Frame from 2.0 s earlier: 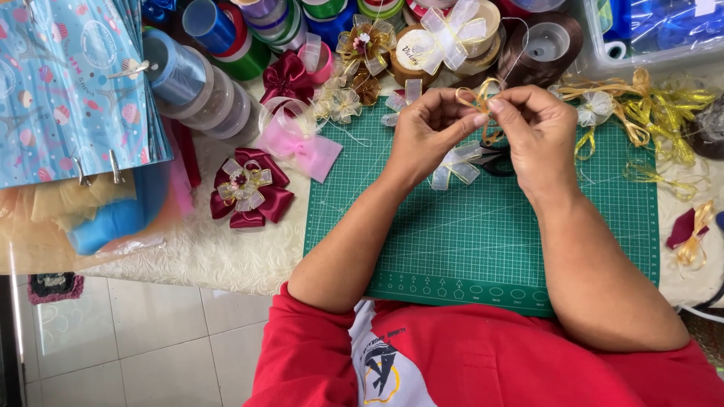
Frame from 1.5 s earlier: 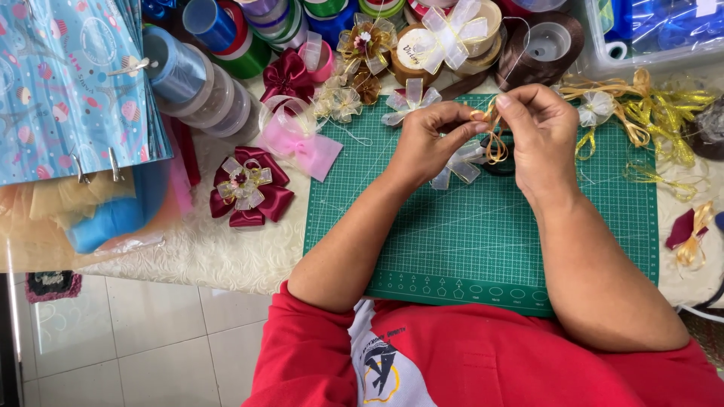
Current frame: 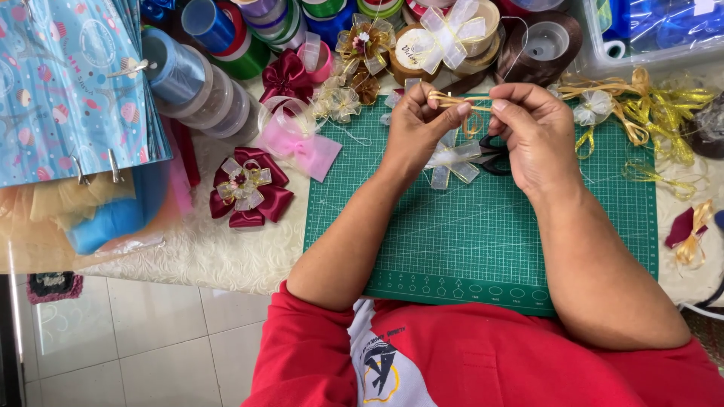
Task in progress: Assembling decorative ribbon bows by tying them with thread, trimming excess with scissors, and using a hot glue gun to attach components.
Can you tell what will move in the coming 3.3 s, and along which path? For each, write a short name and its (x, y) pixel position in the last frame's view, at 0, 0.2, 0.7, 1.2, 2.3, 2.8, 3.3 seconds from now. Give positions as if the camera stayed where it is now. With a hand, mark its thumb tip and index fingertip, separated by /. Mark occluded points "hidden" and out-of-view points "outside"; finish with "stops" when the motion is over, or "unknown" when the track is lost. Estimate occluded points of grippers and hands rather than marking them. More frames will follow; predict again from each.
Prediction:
thin gold satin ribbon bow: (464, 107) (467, 115) (456, 100) (477, 138) (470, 109) (471, 105) (491, 101)
left hand: (466, 105)/(437, 106) (478, 116)/(446, 114) (461, 99)/(431, 102) (485, 149)/(463, 137) (473, 113)/(446, 109) (468, 109)/(448, 107) (439, 140)/(420, 120)
right hand: (493, 103)/(493, 92) (502, 100)/(511, 85) (473, 122)/(476, 121) (489, 109)/(484, 116) (488, 94)/(491, 82) (472, 111)/(478, 104) (495, 103)/(495, 106)

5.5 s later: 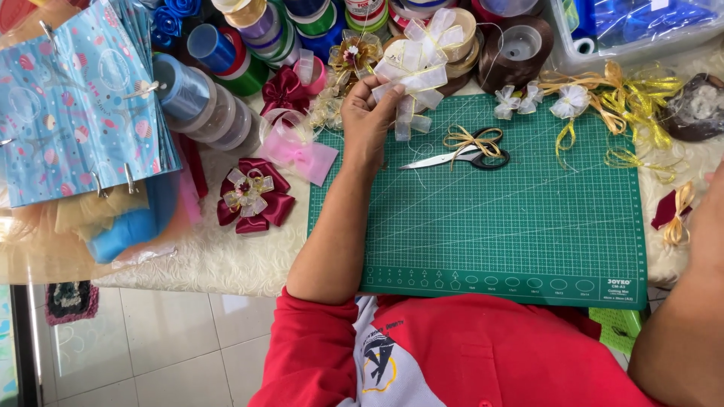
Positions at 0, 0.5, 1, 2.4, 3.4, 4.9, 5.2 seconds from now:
white sheer gold-edged bow: (409, 86) (430, 84) (454, 91) (462, 91) (464, 91) (434, 79) (433, 79)
blue hot glue gun: hidden (591, 113) (524, 140) (525, 140) (530, 139) hidden hidden
left hand: (400, 86)/(393, 82) (418, 95)/(412, 90) (441, 105)/(436, 97) (452, 108)/(445, 99) (454, 109)/(448, 99) (422, 90)/(415, 82) (421, 92)/(415, 84)
right hand: (716, 154)/(701, 179) (577, 140)/(558, 136) (515, 162)/(515, 165) (518, 161)/(532, 175) (523, 160)/(534, 162) (682, 171)/(679, 207) (502, 158)/(507, 145)

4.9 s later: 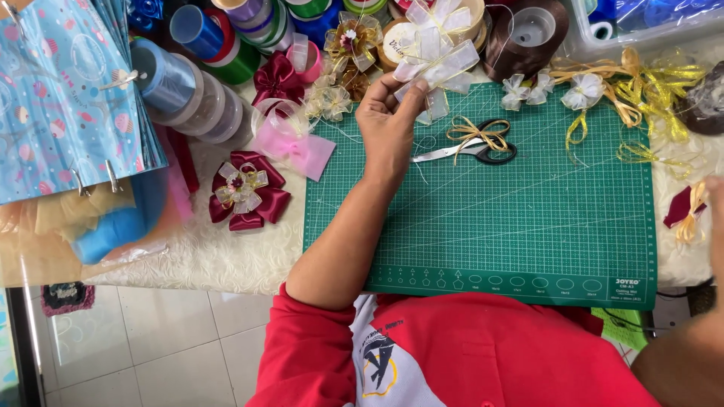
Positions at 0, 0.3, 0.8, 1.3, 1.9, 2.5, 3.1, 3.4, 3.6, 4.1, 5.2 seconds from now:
thin gold satin ribbon bow: (480, 136) (480, 136) (470, 132) (481, 120) (478, 115) (478, 113) (480, 109) (470, 106) (469, 105) (481, 118) (465, 107)
white sheer gold-edged bow: (437, 72) (436, 72) (439, 75) (486, 96) (490, 97) (491, 97) (490, 94) (482, 95) (477, 97) (491, 106) (468, 99)
left hand: (423, 84)/(416, 75) (422, 86)/(416, 76) (426, 87)/(421, 79) (470, 112)/(463, 99) (473, 114)/(469, 104) (474, 115)/(470, 108) (461, 106)/(469, 95) (474, 111)/(455, 78) (467, 111)/(450, 81) (483, 120)/(469, 89) (458, 107)/(442, 75)
right hand: (695, 170)/(690, 207) (507, 155)/(512, 141) (491, 129)/(496, 124) (506, 121)/(509, 117) (499, 108)/(493, 110) (506, 111)/(493, 109) (493, 110)/(491, 111) (501, 116)/(488, 111) (523, 109)/(539, 77) (501, 117)/(521, 75) (504, 115)/(509, 113)

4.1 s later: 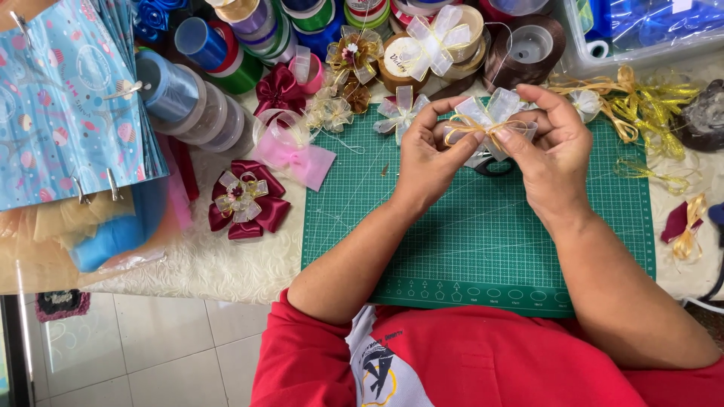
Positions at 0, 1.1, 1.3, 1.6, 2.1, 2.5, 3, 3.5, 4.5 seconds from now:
thin gold satin ribbon bow: (480, 131) (465, 120) (465, 120) (465, 120) (463, 119) (466, 120) (470, 123) (472, 128) (487, 126)
white sheer gold-edged bow: (490, 120) (467, 112) (466, 113) (466, 112) (463, 111) (466, 112) (472, 113) (480, 117) (489, 118)
left hand: (481, 133)/(468, 102) (457, 120)/(442, 88) (464, 122)/(442, 86) (469, 124)/(443, 86) (465, 121)/(438, 85) (468, 123)/(440, 86) (474, 127)/(440, 83) (479, 132)/(446, 84) (485, 134)/(459, 85)
right hand: (500, 130)/(519, 90) (502, 128)/(507, 126) (498, 127)/(503, 124) (494, 126)/(499, 131) (489, 134)/(502, 127) (484, 136)/(494, 139) (483, 146)/(498, 137) (493, 133)/(495, 137) (500, 126)/(506, 136)

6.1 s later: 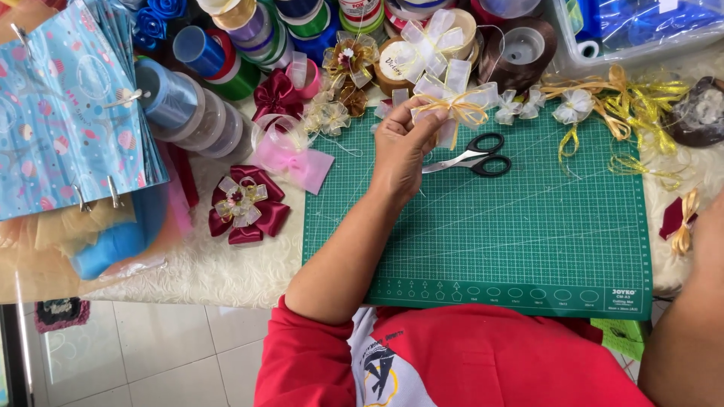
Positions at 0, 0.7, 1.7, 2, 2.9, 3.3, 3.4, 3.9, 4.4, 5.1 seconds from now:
thin gold satin ribbon bow: (454, 107) (462, 117) (463, 118) (464, 119) (463, 117) (453, 112) (455, 112) (449, 111) (459, 115) (465, 119)
white sheer gold-edged bow: (454, 99) (470, 106) (471, 107) (472, 108) (470, 106) (457, 102) (456, 102) (451, 104) (460, 108) (468, 112)
blue hot glue gun: hidden (532, 173) (533, 171) (535, 171) (542, 171) (616, 189) (628, 192) (708, 212) stops
glittery yellow-gold ribbon bow: (569, 139) (569, 139) (569, 139) (569, 139) (569, 139) (569, 139) (569, 139) (569, 139) (576, 137) (506, 101)
left hand: (445, 111)/(433, 101) (460, 125)/(451, 115) (462, 126)/(453, 110) (463, 127)/(455, 111) (459, 125)/(449, 107) (453, 113)/(441, 100) (452, 114)/(440, 102) (442, 115)/(433, 103) (449, 121)/(440, 109) (456, 124)/(449, 112)
right hand: (719, 168)/(716, 162) (521, 189)/(538, 179) (522, 186)/(540, 179) (522, 187)/(542, 175) (532, 184)/(552, 175) unknown

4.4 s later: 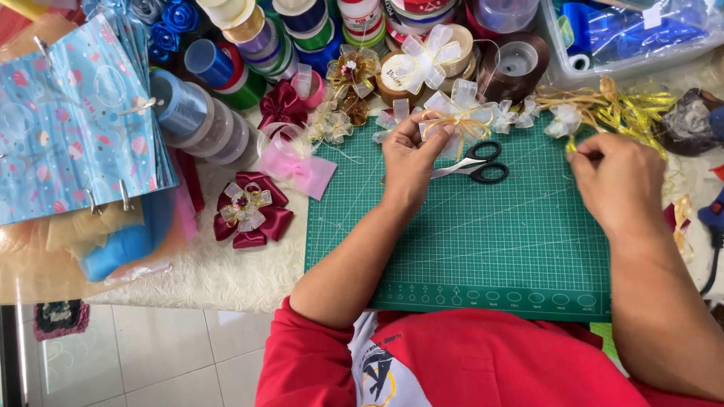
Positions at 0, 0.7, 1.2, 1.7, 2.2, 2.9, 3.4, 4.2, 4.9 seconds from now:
thin gold satin ribbon bow: (458, 122) (464, 127) (466, 136) (458, 135) stops
white sheer gold-edged bow: (459, 115) (467, 120) (478, 123) stops
glittery yellow-gold ribbon bow: (571, 142) (507, 103) (457, 131) (454, 133) (458, 135) (464, 128) (466, 140) (467, 142) (463, 138)
left hand: (449, 128)/(440, 116) (456, 131)/(449, 119) (464, 138)/(457, 122) (463, 139)/(457, 122) (466, 139)/(461, 125) (467, 140)/(458, 125) (472, 145)/(466, 124) (470, 145)/(464, 123) (473, 145)/(473, 130)
right hand: (570, 154)/(578, 157) (515, 124)/(517, 134) (481, 136)/(478, 135) (487, 135)/(479, 130) (487, 131)/(480, 130) (488, 133)/(477, 133) (490, 133)/(488, 133) (479, 137)/(483, 135) (483, 131)/(486, 142)

